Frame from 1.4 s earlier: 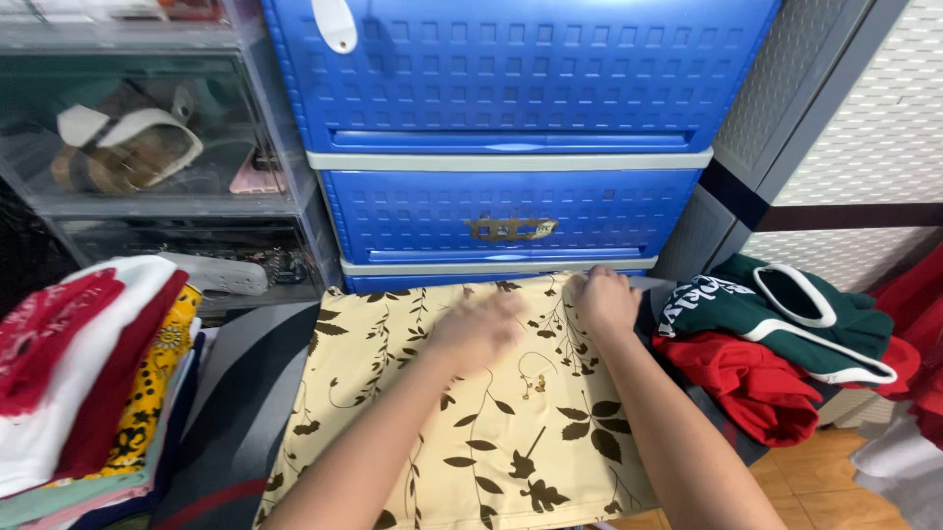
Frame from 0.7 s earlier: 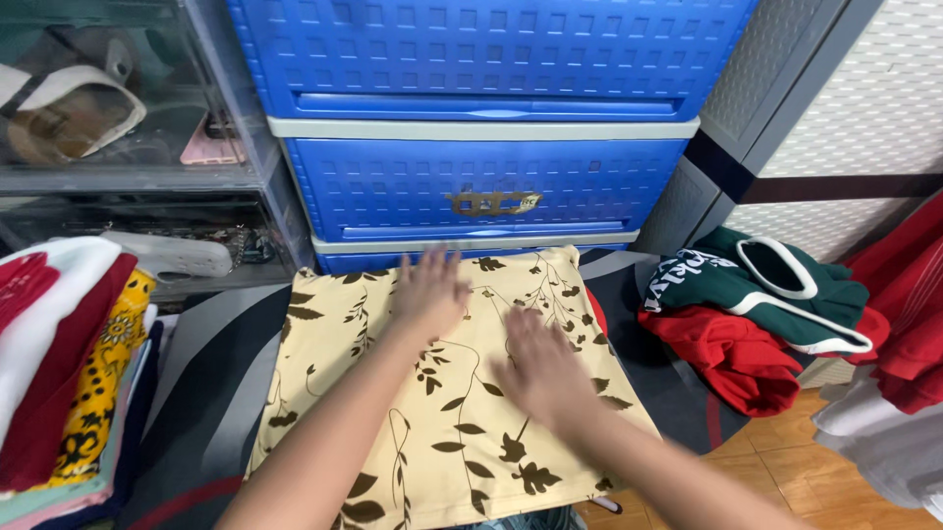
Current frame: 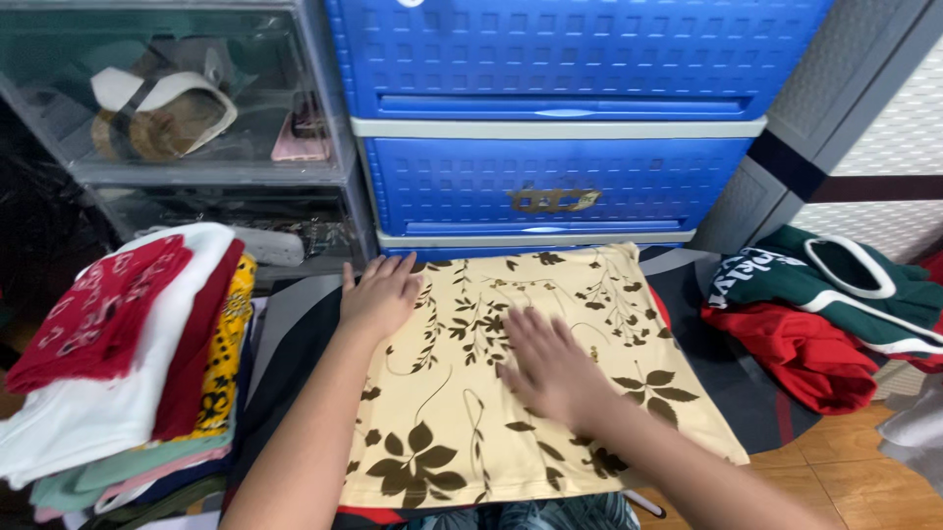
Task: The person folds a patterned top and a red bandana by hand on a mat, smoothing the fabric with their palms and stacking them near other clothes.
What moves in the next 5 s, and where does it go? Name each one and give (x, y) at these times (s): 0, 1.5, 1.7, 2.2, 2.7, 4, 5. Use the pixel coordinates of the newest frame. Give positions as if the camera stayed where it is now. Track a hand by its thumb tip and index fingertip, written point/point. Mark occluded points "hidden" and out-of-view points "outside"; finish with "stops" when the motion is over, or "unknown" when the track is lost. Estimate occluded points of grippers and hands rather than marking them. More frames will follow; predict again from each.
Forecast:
cream top with brown leaf print: (508, 375) (517, 375) (510, 370) (512, 360) (517, 371) (529, 367) (587, 403)
left hand: (416, 278)/(408, 251) (383, 265)/(380, 268) (387, 268)/(380, 266) (573, 439)/(588, 376) (561, 371)/(566, 315) (452, 279)/(445, 255) (472, 400)/(446, 370)
right hand: (502, 365)/(510, 311) (464, 374)/(479, 322) (523, 418)/(533, 358) (668, 379)/(693, 349) (684, 376)/(704, 412) (704, 398)/(704, 422) (743, 464)/(770, 445)

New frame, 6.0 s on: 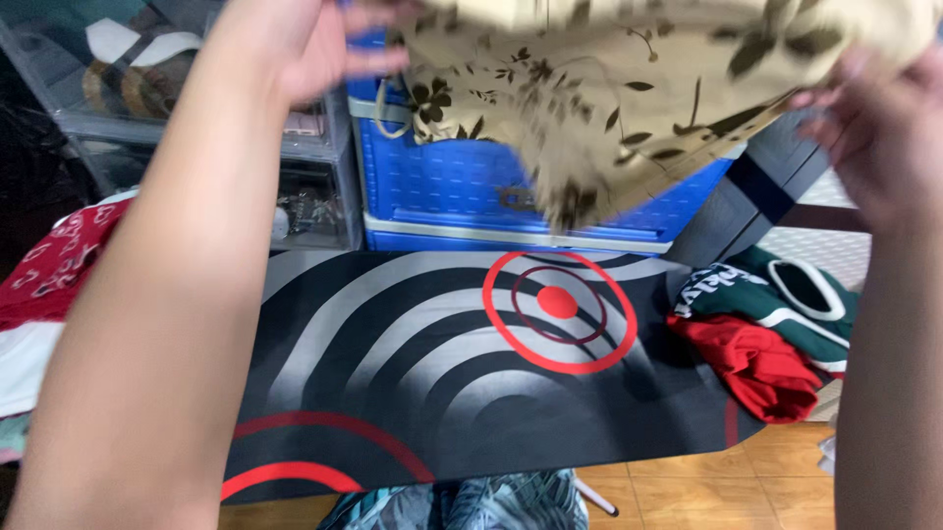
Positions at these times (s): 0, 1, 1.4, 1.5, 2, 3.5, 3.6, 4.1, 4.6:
cream top with brown leaf print: (619, 88) (491, 358) (476, 354) (474, 355) (482, 343) (492, 364) (490, 354) (483, 347) (494, 341)
left hand: outside (260, 488)/(295, 470) (360, 254)/(323, 234) (365, 257)/(340, 237) (371, 236)/(351, 226) (396, 517)/(426, 457) (390, 506)/(428, 465) (372, 482)/(419, 454) (373, 395)/(375, 393)
right hand: (841, 70)/(823, 59) (720, 451)/(695, 444) (564, 237)/(590, 226) (549, 236)/(584, 228) (592, 217)/(605, 220) (676, 459)/(708, 442) (661, 474)/(691, 445) (647, 474)/(687, 424) (708, 384)/(690, 378)

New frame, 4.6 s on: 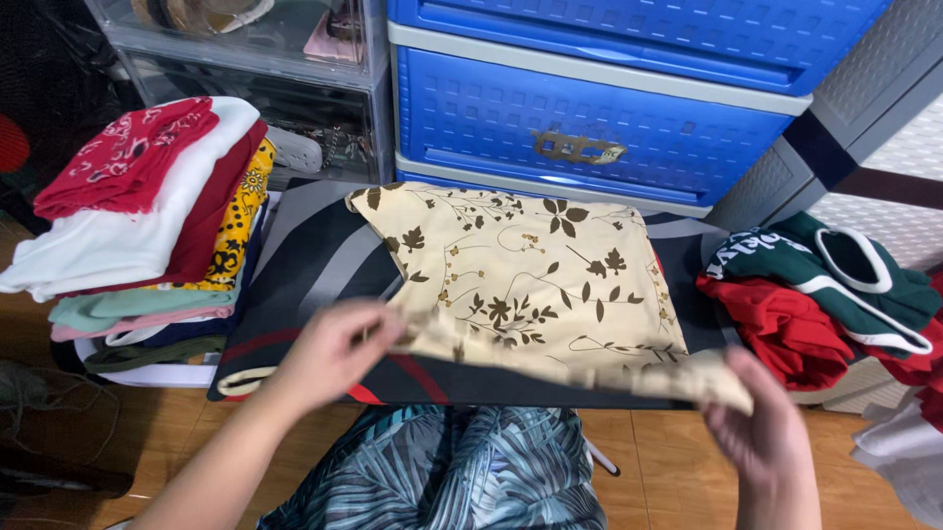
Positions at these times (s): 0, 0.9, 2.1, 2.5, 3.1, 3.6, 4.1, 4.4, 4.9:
cream top with brown leaf print: (523, 294) (511, 269) (514, 276) (515, 280) (521, 283) (524, 280) (524, 302) (518, 311) (519, 315)
left hand: (400, 332)/(402, 331) (319, 320)/(340, 311) (447, 266)/(441, 248) (436, 268)/(432, 252) (412, 323)/(380, 283) (401, 316)/(395, 308) (470, 304)/(477, 269) (475, 271)/(467, 232) (502, 257)/(504, 225)
right hand: (742, 360)/(723, 353) (673, 320)/(687, 310) (555, 301)/(583, 270) (593, 304)/(622, 268) (658, 348)/(698, 329) (717, 360)/(712, 380) (567, 323)/(580, 279) (560, 274)/(574, 245) (518, 266)/(527, 234)

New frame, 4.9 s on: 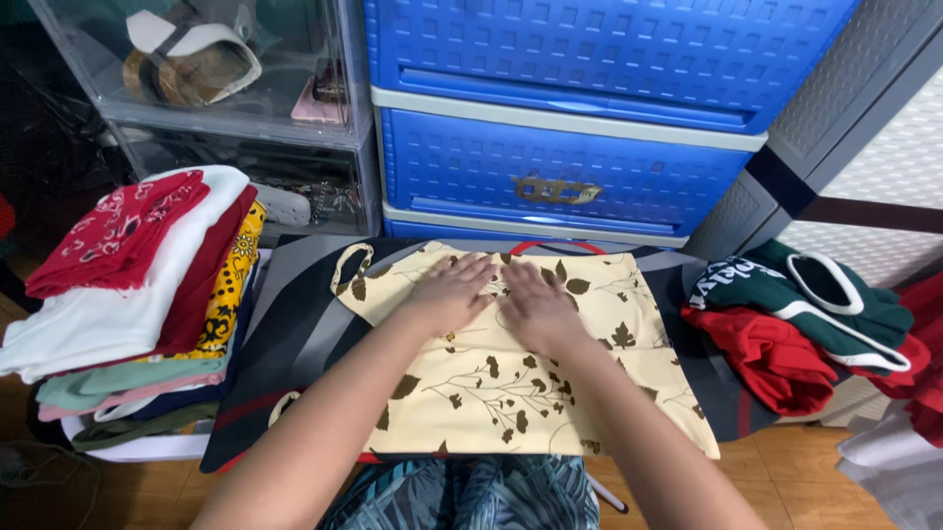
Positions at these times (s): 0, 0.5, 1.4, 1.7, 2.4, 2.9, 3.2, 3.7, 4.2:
left hand: (488, 294)/(488, 262) (441, 249)/(443, 247) (441, 276)/(442, 244) stops
right hand: (505, 301)/(511, 269) (595, 259)/(597, 248) (588, 272)/(607, 246) (512, 297)/(529, 266) (633, 256)/(640, 257) (564, 308)/(593, 278) (633, 294)/(656, 273) (666, 323)/(676, 317) (649, 337)/(649, 326)

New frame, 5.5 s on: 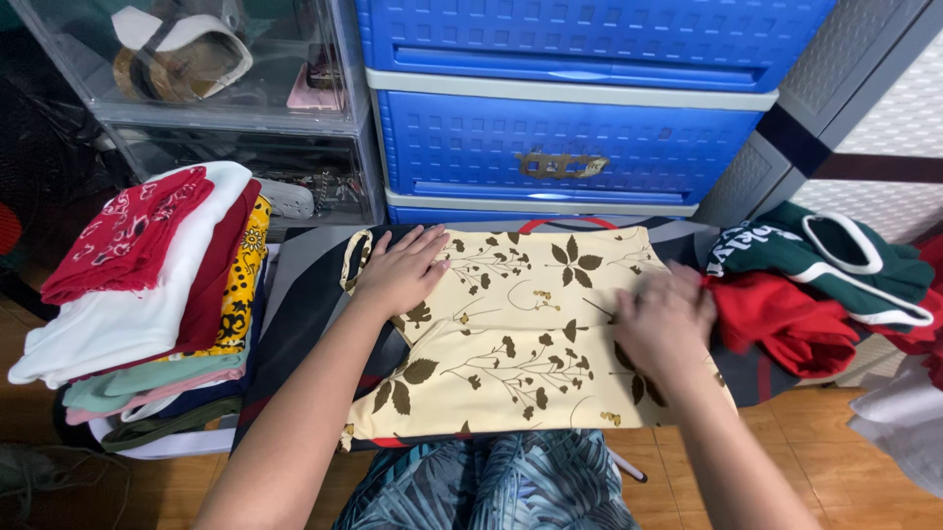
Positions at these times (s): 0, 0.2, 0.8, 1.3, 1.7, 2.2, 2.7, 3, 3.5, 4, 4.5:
left hand: (445, 262)/(445, 234) (445, 263)/(446, 234) (445, 264)/(444, 234) (440, 262)/(439, 232) (419, 246)/(420, 232) (428, 224)/(425, 229) (439, 226)/(431, 231) (434, 223)/(425, 227) (437, 225)/(425, 228) (428, 232)/(426, 227) (472, 273)/(474, 237)
right hand: (611, 296)/(641, 269) (575, 279)/(598, 248) (566, 254)/(594, 229) (491, 270)/(506, 235) (481, 271)/(493, 231) (446, 289)/(451, 246) (443, 287)/(448, 245) (446, 277)/(448, 240) (490, 261)/(497, 222) (604, 243)/(625, 219) (592, 252)/(607, 219)

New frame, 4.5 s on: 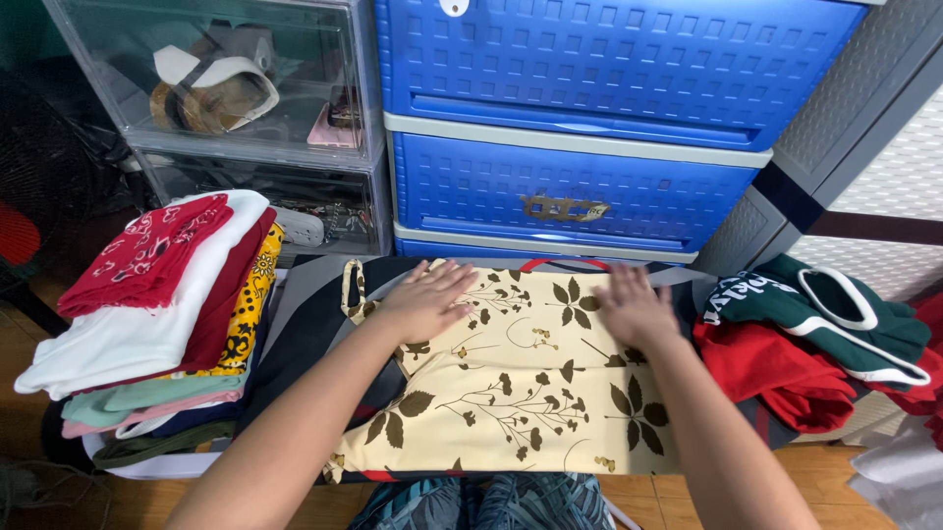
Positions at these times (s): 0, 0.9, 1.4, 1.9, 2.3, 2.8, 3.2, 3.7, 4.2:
left hand: (475, 305)/(478, 271) (453, 282)/(438, 253) (445, 279)/(441, 250) (455, 280)/(447, 248) (495, 376)/(489, 333) (451, 268)/(447, 243) (448, 274)/(444, 264) (451, 360)/(456, 345) (450, 350)/(452, 340)
right hand: (592, 289)/(608, 258) (575, 299)/(576, 274) (605, 281)/(623, 255) (516, 301)/(524, 264) (569, 374)/(582, 329) (640, 287)/(625, 254) (652, 290)/(645, 276) (682, 364)/(665, 337) (678, 359)/(675, 344)

